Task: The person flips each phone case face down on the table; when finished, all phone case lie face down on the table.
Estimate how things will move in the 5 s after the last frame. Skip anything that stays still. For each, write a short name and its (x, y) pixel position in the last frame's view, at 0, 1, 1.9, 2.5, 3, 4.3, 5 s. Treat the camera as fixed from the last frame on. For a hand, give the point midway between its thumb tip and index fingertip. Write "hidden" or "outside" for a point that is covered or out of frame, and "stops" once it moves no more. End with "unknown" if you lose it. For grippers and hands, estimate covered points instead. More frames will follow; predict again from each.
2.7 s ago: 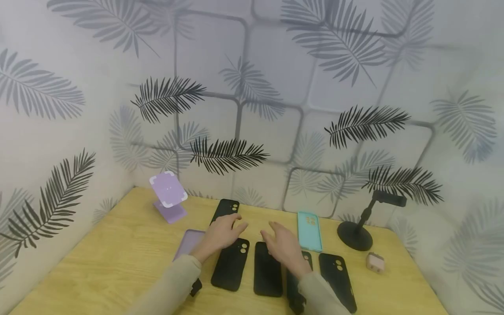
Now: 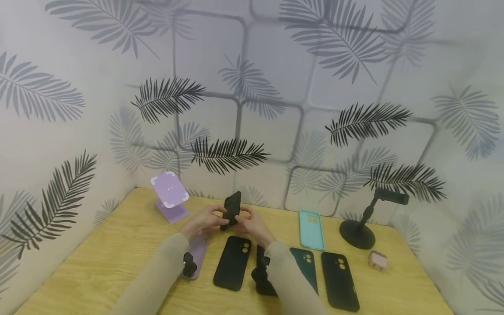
left hand: (231, 212) (223, 212) (198, 225) (194, 234) (195, 223) (204, 231) (198, 231)
right hand: (239, 208) (240, 218) (217, 237) (211, 245) (209, 243) (210, 239) (212, 244)

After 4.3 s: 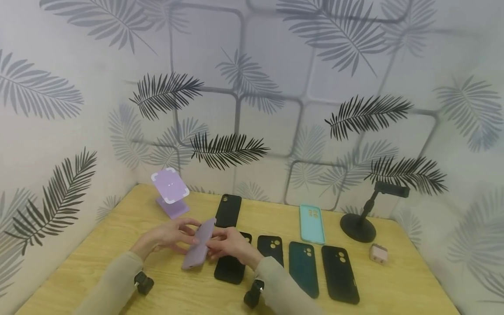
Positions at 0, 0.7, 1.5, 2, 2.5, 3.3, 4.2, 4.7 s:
black phone case: (232, 262) (232, 262) (232, 262) (232, 262) (233, 257) (231, 249) (234, 249) (236, 249)
left hand: (205, 227) (198, 227) (213, 222) (223, 231) (229, 236) (232, 225) (237, 223) (239, 232)
right hand: (210, 234) (212, 240) (230, 234) (246, 240) (249, 245) (242, 239) (243, 233) (241, 234)

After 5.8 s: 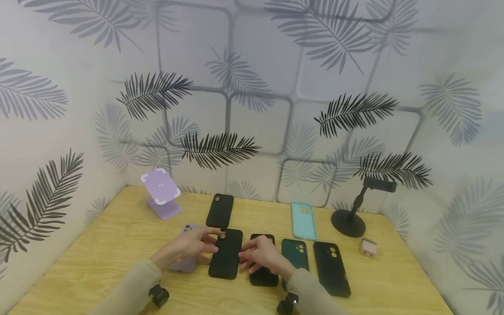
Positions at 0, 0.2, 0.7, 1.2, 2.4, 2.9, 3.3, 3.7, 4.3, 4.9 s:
black phone case: (264, 267) (264, 267) (264, 267) (264, 267) (264, 267) (259, 254) (260, 251) (264, 251) (262, 253) (260, 257)
left hand: (224, 234) (223, 235) (224, 231) (237, 230) (257, 238) (255, 229) (260, 229) (265, 236) (259, 236) (256, 236)
right hand: (241, 244) (241, 245) (245, 240) (263, 237) (276, 241) (270, 242) (266, 237) (263, 233) (269, 234) (272, 241)

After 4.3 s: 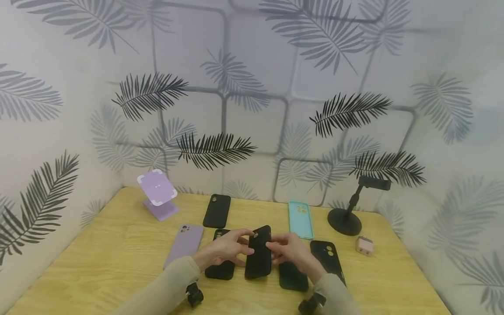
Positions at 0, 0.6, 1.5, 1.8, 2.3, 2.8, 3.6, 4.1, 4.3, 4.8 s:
dark green phone case: (293, 268) (293, 268) (293, 268) (293, 268) (293, 268) (293, 268) (291, 265) (290, 261) (290, 258) (289, 255)
left hand: (256, 235) (253, 235) (252, 236) (252, 235) (254, 230) (270, 238) (282, 244) (279, 236) (280, 234) (285, 234)
right hand: (266, 234) (269, 240) (270, 243) (270, 243) (279, 237) (292, 244) (301, 251) (299, 248) (296, 245) (292, 240)

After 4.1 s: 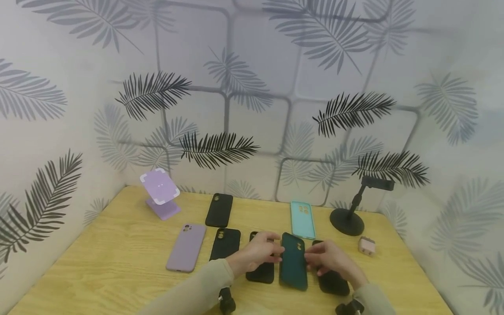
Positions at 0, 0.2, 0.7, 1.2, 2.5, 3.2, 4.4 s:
left hand: (281, 236) (283, 233) (287, 234) (291, 240) (289, 245) (287, 243) (311, 248)
right hand: (301, 248) (298, 245) (294, 240) (293, 236) (307, 247) (304, 247) (334, 254)

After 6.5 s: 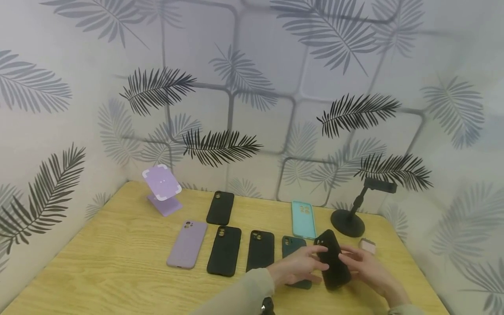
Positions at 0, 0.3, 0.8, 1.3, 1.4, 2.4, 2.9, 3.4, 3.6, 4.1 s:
left hand: (324, 250) (324, 251) (324, 250) (319, 251) (319, 251) (309, 238) (293, 221) (287, 216) stops
right hand: (332, 243) (336, 246) (338, 255) (338, 258) (338, 258) (331, 244) (318, 226) (312, 223) (312, 222) (310, 219)

